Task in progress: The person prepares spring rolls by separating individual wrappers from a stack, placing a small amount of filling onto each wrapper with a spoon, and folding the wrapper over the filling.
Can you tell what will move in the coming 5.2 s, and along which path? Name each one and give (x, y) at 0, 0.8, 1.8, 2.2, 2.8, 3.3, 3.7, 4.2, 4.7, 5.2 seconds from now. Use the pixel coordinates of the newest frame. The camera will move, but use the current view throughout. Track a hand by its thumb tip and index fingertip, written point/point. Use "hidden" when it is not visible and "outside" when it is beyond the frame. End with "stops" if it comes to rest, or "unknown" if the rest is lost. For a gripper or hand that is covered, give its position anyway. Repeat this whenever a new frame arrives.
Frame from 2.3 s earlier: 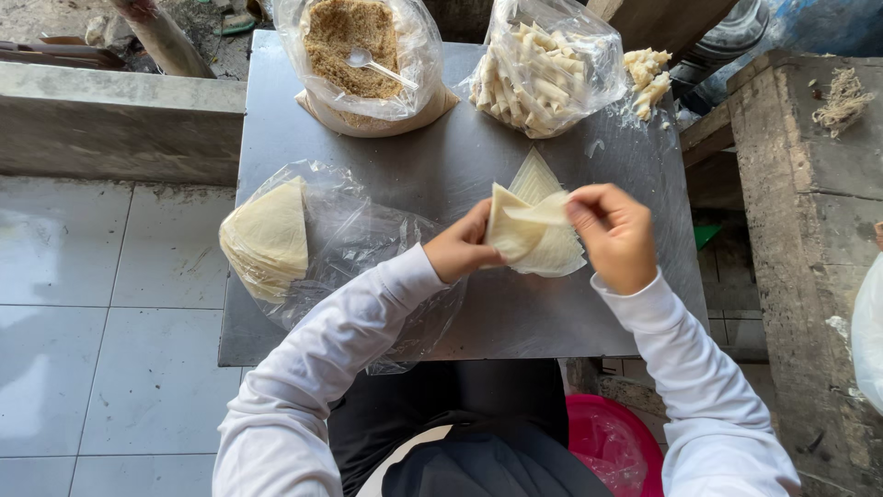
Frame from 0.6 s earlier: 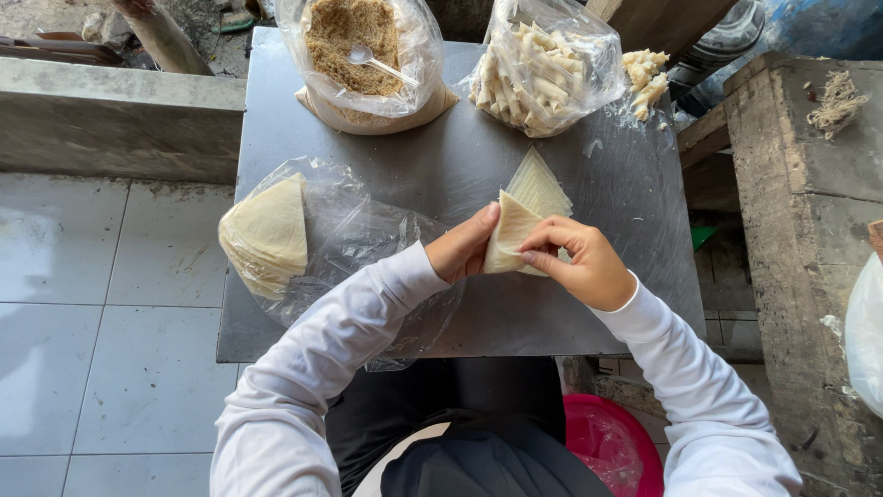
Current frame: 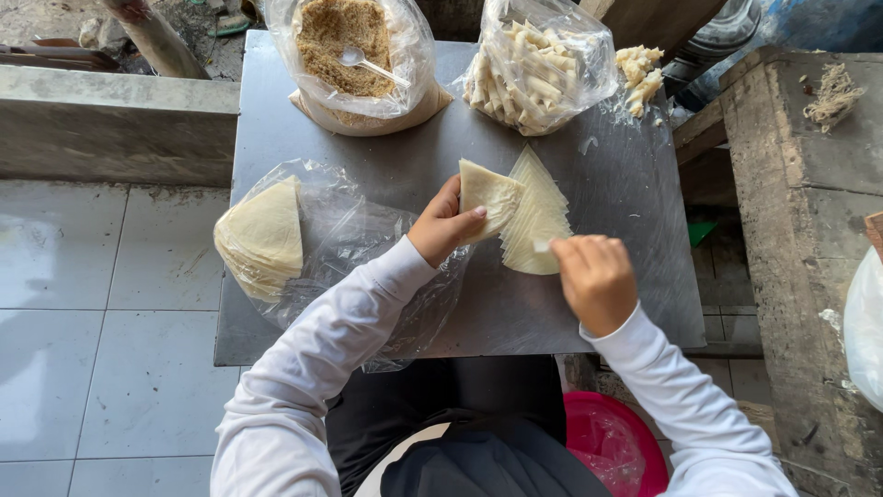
small stack of triangular wrappers: (487, 197) (490, 202) (509, 245) (508, 249) (518, 234) (518, 230) (515, 228) (511, 235) (509, 230) (507, 214)
thin triangular wrapper: hidden hidden hidden hidden hidden hidden (524, 239) (522, 242) (519, 245) (599, 215)
left hand: (483, 210)/(487, 178) (486, 215)/(490, 185) (492, 213)/(523, 219) (505, 237)/(525, 223) (502, 271)/(523, 210) (509, 268)/(520, 213) (513, 255)/(522, 208) (512, 247)/(526, 212) (512, 245)/(524, 209) (505, 217)/(511, 184)
right hand: (552, 247)/(556, 240) (534, 282)/(524, 267) (511, 277)/(514, 264) (522, 282)/(519, 274) (517, 276)/(520, 265) (522, 276)/(522, 268) (543, 249)/(541, 246) (527, 251)/(532, 242) (516, 266)/(535, 227) (645, 209)/(633, 203)

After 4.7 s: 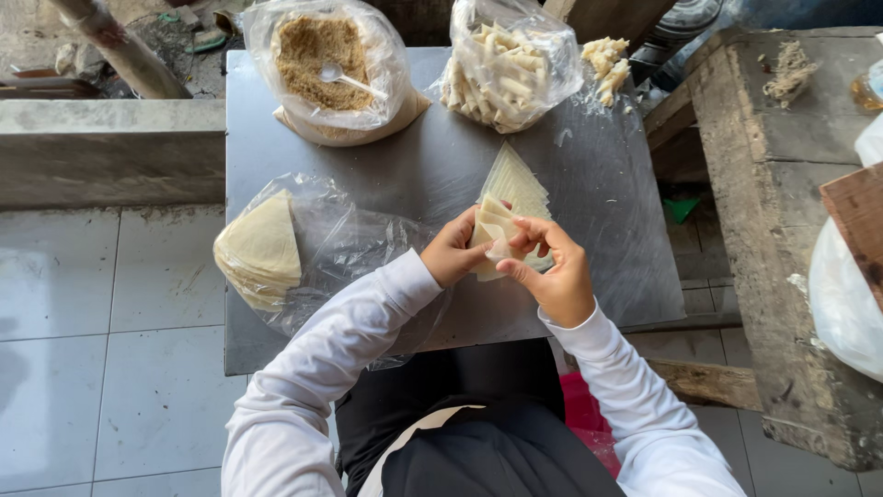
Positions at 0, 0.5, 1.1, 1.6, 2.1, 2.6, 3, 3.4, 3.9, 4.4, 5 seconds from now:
small stack of triangular wrappers: (495, 229) (492, 215) (476, 199) (476, 205) (478, 207) (478, 212) (493, 226) (486, 220) (479, 206) (489, 223) (498, 238)
thin triangular wrapper: (505, 243) (578, 209) (629, 199) (533, 245) (532, 242) (531, 241) (531, 246) (531, 250) hidden hidden hidden
thin triangular wrapper: hidden hidden hidden hidden hidden hidden (504, 229) (570, 211) (534, 248) stops
left hand: (498, 243)/(508, 208) (489, 218)/(494, 186) (477, 203)/(480, 174) (477, 208)/(480, 178) (478, 209)/(481, 181) (479, 214)/(482, 185) (474, 208)/(499, 209) (482, 227)/(492, 196) (477, 215)/(480, 181) (473, 210)/(495, 201) (484, 280)/(509, 221)
right hand: (502, 264)/(517, 226) (619, 200)/(608, 196) (617, 204)/(621, 195) (539, 253)/(537, 240) (522, 259)/(520, 247) (512, 263)/(514, 247) (501, 260)/(505, 237) (594, 212)/(590, 208) (534, 275)/(525, 266) (511, 276)/(527, 251) (503, 265)/(498, 256)

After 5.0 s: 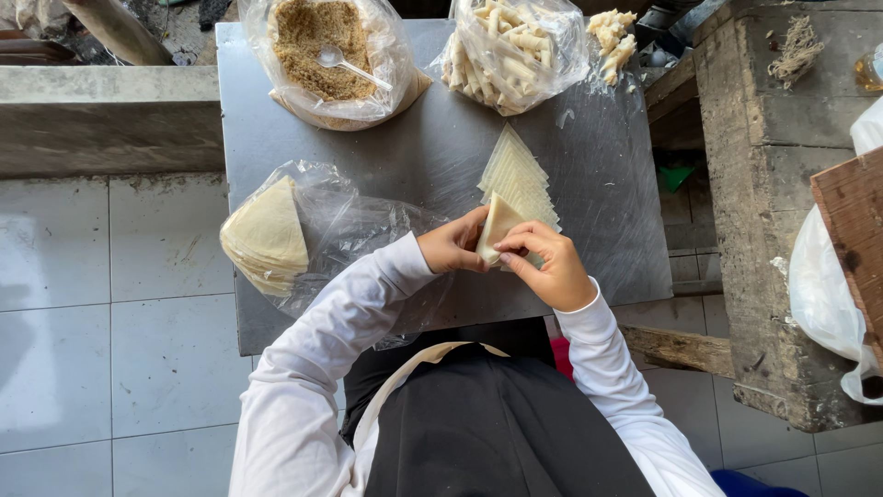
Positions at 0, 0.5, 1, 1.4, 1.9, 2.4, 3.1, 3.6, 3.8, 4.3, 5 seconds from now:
small stack of triangular wrappers: (498, 226) (501, 224) (503, 221) (504, 220) (505, 220) (496, 228) (478, 192) (480, 193) (482, 195) (487, 199) (504, 220)
thin triangular wrapper: hidden hidden hidden hidden (510, 229) (521, 221) (619, 231) (541, 247) (539, 247) (538, 244) hidden
left hand: (484, 267)/(509, 210) (492, 260)/(508, 207) (493, 254)/(506, 203) (499, 254)/(508, 202) (500, 254)/(510, 202) (499, 236)/(509, 200) (476, 198)/(477, 163) (479, 199)/(479, 165) (479, 201)/(481, 168) (485, 203)/(489, 173) (495, 252)/(506, 196)
right hand: (504, 257)/(499, 247) (508, 251)/(507, 247) (496, 257)/(501, 246) (494, 253)/(503, 244) (515, 233)/(511, 237) (531, 227)/(530, 224) (622, 225)/(624, 220) (541, 262)/(534, 256) (536, 266)/(529, 259) (522, 273)/(524, 261) (502, 258)/(502, 248)

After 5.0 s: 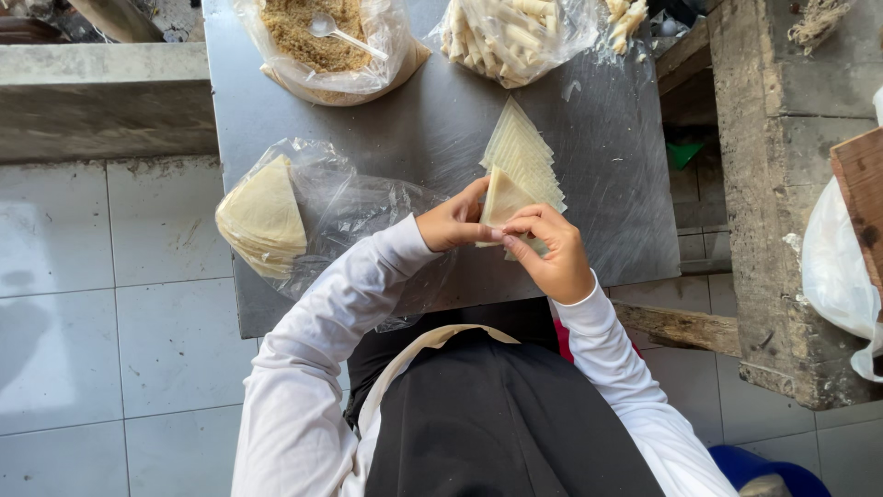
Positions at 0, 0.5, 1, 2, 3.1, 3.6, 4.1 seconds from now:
small stack of triangular wrappers: (505, 202) (504, 203) (506, 202) (494, 187) (489, 184) (502, 210) (464, 199)
thin triangular wrapper: hidden (510, 209) (512, 210) (613, 201) (534, 234) (533, 239) (532, 243)
thin triangular wrapper: hidden hidden hidden hidden hidden (510, 215) (587, 205)
left hand: (495, 235)/(507, 177) (496, 245)/(507, 174) (497, 237)/(506, 177) (490, 199)/(498, 161) (483, 191)/(490, 156) (495, 215)/(513, 189) (457, 210)/(463, 171)
right hand: (503, 241)/(503, 231) (513, 234)/(509, 229) (514, 226)/(512, 224) (624, 195)/(624, 195) (508, 260)/(522, 236) (500, 246)/(505, 236) (616, 204)/(618, 203)

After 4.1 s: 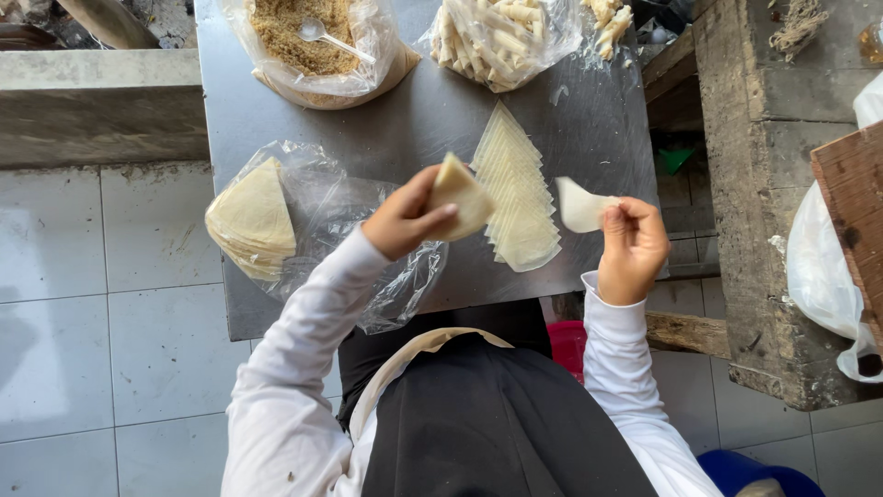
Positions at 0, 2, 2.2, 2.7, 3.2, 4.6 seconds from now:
small stack of triangular wrappers: (461, 200) (358, 244) stops
thin triangular wrapper: (582, 207) (530, 257) stops
small dab of pale paste: hidden hidden hidden hidden (556, 160) (524, 232)

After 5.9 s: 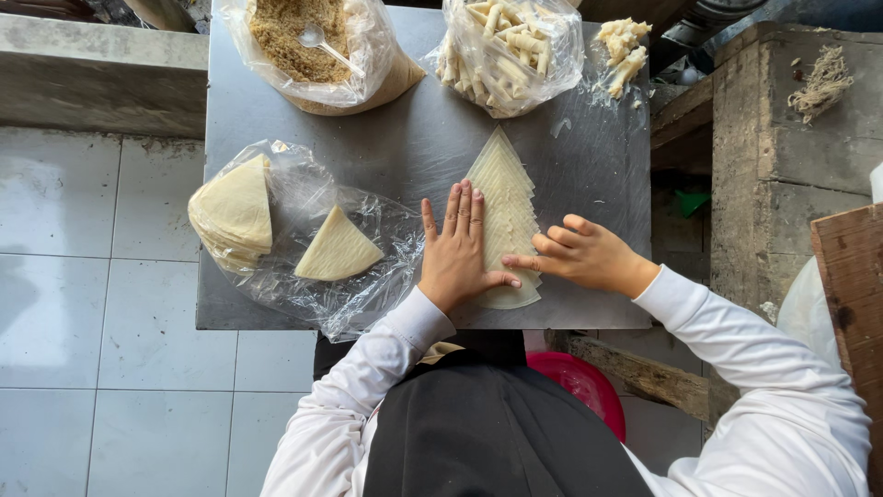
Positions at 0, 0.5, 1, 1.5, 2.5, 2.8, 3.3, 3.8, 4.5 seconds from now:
small dab of pale paste: (504, 258) (493, 198) hidden hidden hidden hidden hidden hidden hidden
small dab of pale paste: hidden hidden hidden (621, 90) (499, 187) (496, 191) (494, 154) hidden hidden
right hand: (540, 255)/(502, 259) (530, 191)/(492, 191) (601, 127)/(576, 113) (660, 99)/(631, 91) (550, 191)/(505, 174) (538, 188)/(495, 187) (534, 156)/(492, 147) (534, 139)/(512, 116) (529, 154)/(514, 132)

